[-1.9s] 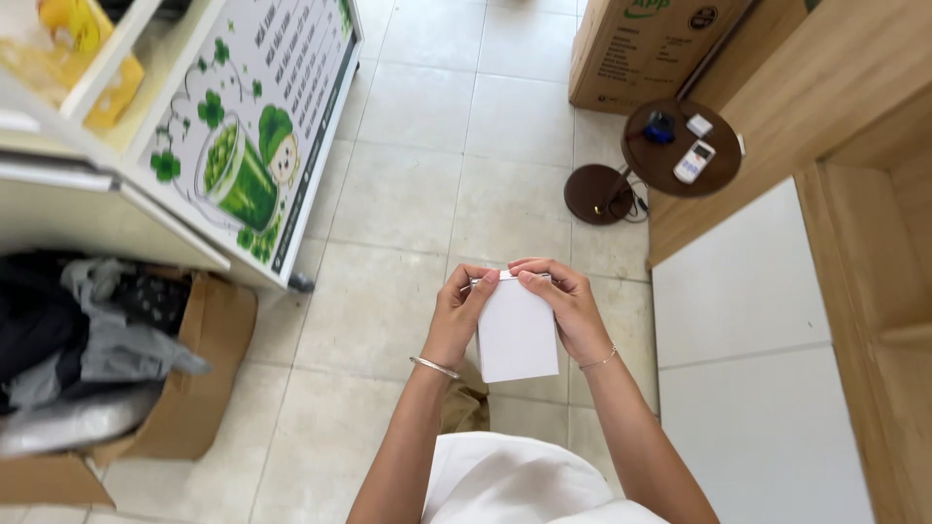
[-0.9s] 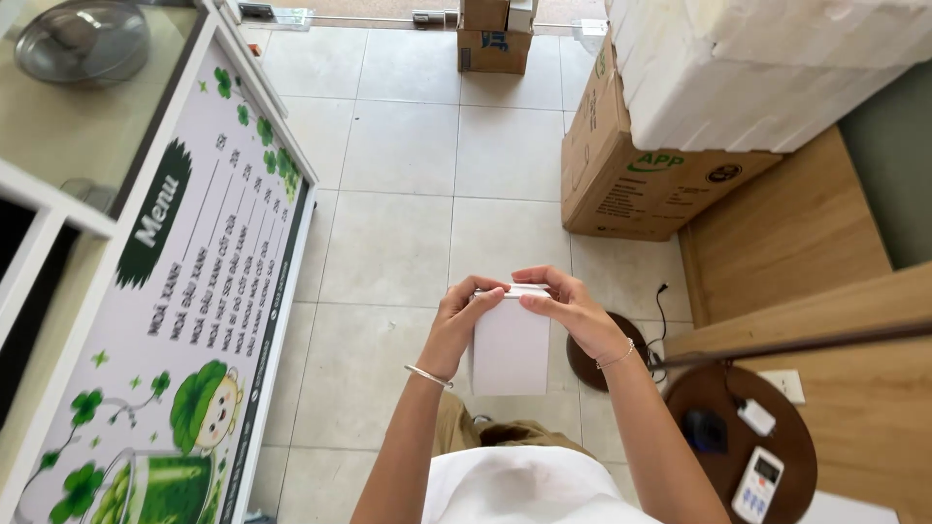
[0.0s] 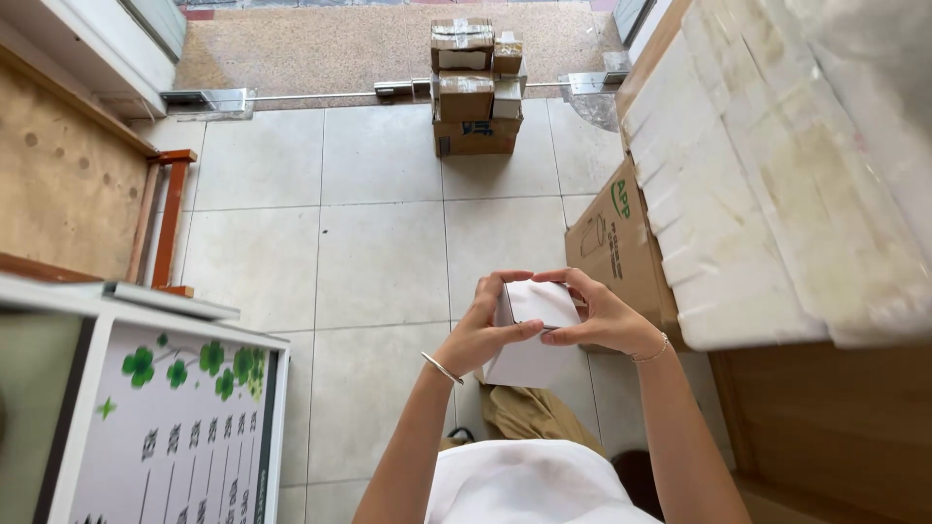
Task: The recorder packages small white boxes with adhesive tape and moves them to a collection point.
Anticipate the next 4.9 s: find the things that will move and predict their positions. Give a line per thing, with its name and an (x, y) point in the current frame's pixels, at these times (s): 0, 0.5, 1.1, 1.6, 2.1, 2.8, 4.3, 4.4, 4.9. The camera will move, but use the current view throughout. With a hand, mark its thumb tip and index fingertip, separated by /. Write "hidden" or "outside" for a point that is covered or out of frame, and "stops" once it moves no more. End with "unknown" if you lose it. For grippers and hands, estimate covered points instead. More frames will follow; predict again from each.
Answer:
small white cardboard box: (530, 332) (549, 78) outside (520, 11) (513, 52) (512, 66) (499, 12) (499, 12) hidden
left hand: (541, 325)/(528, 278) (554, 94)/(546, 67) (511, 4)/outside (485, 26)/(479, 23) (510, 40)/(500, 46) (509, 46)/(501, 53) (438, 24)/(424, 31) (434, 47)/(420, 58) (446, 182)/(432, 198)
right hand: (544, 342)/(535, 280) (554, 114)/(549, 69) (519, 7)/outside (529, 29)/outside (521, 67)/(517, 42) (516, 82)/(515, 55) (428, 6)/(420, 9) (416, 28)/(407, 32) (422, 181)/(415, 192)

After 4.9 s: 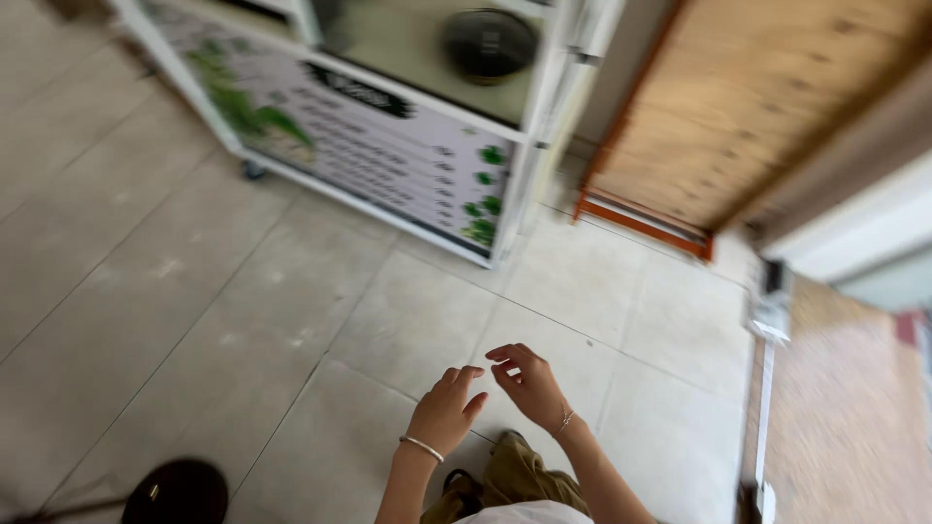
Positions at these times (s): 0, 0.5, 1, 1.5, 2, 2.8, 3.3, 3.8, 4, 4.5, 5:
left hand: (484, 396)/(478, 375) (256, 317)/(247, 309) (92, 245)/(85, 245) outside outside outside outside outside outside outside outside
right hand: (497, 370)/(488, 357) (287, 273)/(282, 272) (113, 203)/(111, 207) outside outside outside outside outside outside outside outside

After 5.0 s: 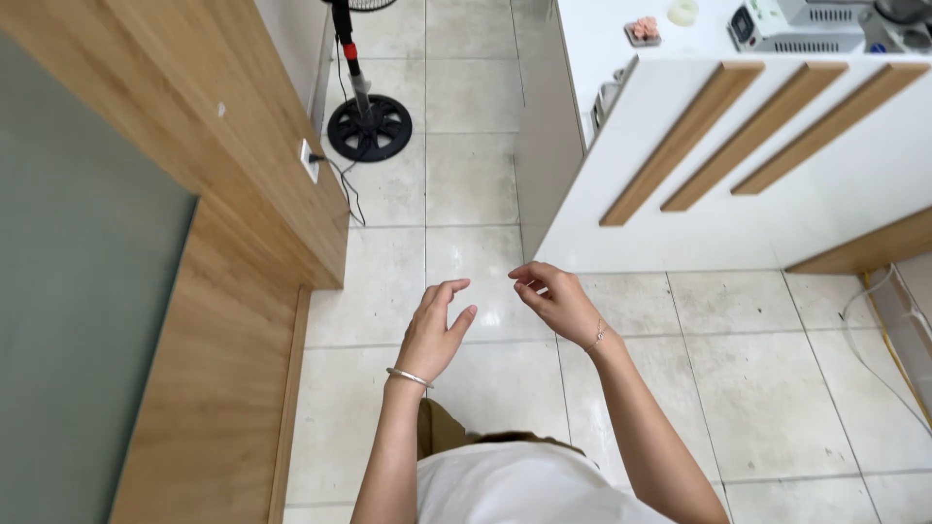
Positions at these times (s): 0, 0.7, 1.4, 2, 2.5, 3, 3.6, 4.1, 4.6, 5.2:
left hand: (473, 307)/(466, 283) (454, 26)/(454, 20) outside outside outside outside outside outside outside outside
right hand: (516, 284)/(511, 279) (481, 22)/(480, 26) outside outside outside outside outside outside outside outside

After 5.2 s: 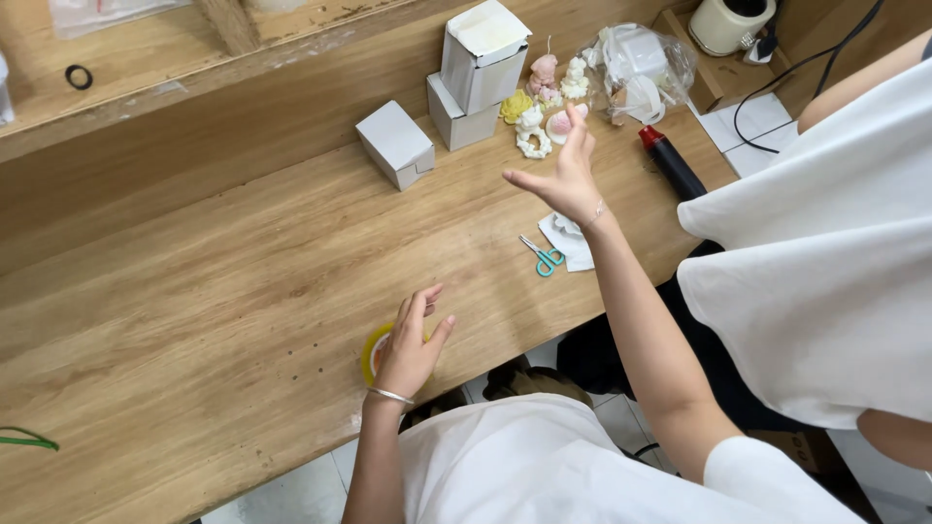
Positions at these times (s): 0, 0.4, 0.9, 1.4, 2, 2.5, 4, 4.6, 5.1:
white cardboard box with taped lid: (484, 55) (481, 73) (473, 148) (458, 256) (439, 259) (429, 274) stops
roll of yellow packing tape: (384, 355) (384, 355) (384, 355) (384, 355) (384, 355) (397, 359) (417, 284) (417, 308) (412, 295)
left hand: (453, 318)/(439, 287) (435, 313)/(410, 282) (439, 266)/(408, 242) (446, 260)/(435, 237) (436, 309)/(407, 286) (378, 361)/(353, 353) (410, 317)/(449, 308) (477, 328)/(419, 302) (474, 307)/(433, 285)
right hand: (505, 177)/(576, 103) (462, 94)/(532, 22) (466, 173)/(511, 112) (457, 278)/(466, 235) (469, 299)/(469, 295) (471, 315)/(460, 307) (443, 321)/(428, 272) (411, 290)/(416, 273) (457, 310)/(431, 284)

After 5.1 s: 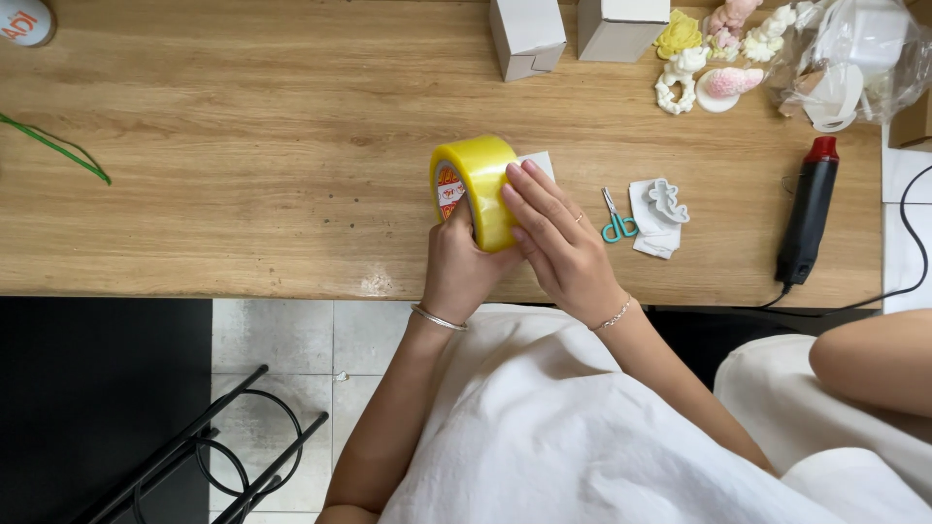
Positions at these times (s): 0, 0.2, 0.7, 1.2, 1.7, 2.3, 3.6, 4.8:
roll of yellow packing tape: (476, 192) (469, 180) (493, 193) (484, 171) (478, 172) (475, 179) (470, 197) (504, 230)
left hand: (532, 236)/(501, 192) (522, 218)/(496, 183) (442, 154)/(485, 140) (493, 165)/(504, 130) (498, 171)/(497, 128) (500, 180)/(494, 134) (490, 198)/(482, 166) (527, 301)/(510, 248)
right hand: (516, 230)/(503, 189) (526, 242)/(507, 211) (503, 276)/(530, 203) (515, 252)/(556, 192) (516, 254)/(553, 185) (520, 260)/(559, 167) (516, 272)/(550, 184) (533, 256)/(518, 211)

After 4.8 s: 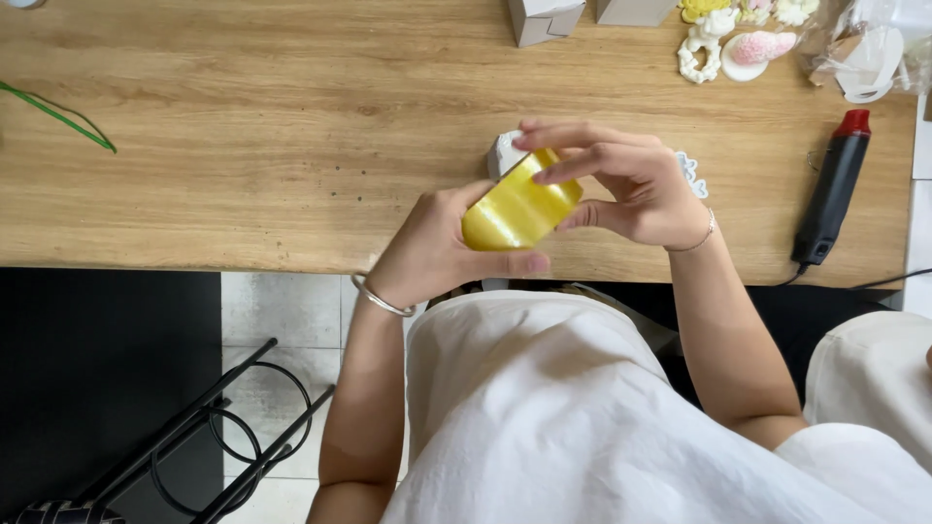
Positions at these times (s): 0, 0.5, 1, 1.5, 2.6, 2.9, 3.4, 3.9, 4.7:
roll of yellow packing tape: (521, 204) (505, 158) (486, 159) (486, 164) (490, 168) (492, 164) (488, 163) (472, 159) (446, 174)
left hand: (544, 278)/(526, 223) (570, 209)/(531, 171) (556, 211)/(518, 190) (553, 215)/(513, 188) (555, 217)/(521, 191) (556, 217)/(525, 194) (558, 210)/(524, 190) (541, 197)/(506, 179) (512, 200)/(478, 189)
right hand: (552, 231)/(537, 184) (570, 148)/(575, 130) (559, 176)/(566, 165) (563, 173)/(566, 156) (555, 171)/(565, 162) (557, 170)/(573, 141) (560, 165)/(567, 156) (528, 174)/(549, 119) (504, 166)/(505, 146)

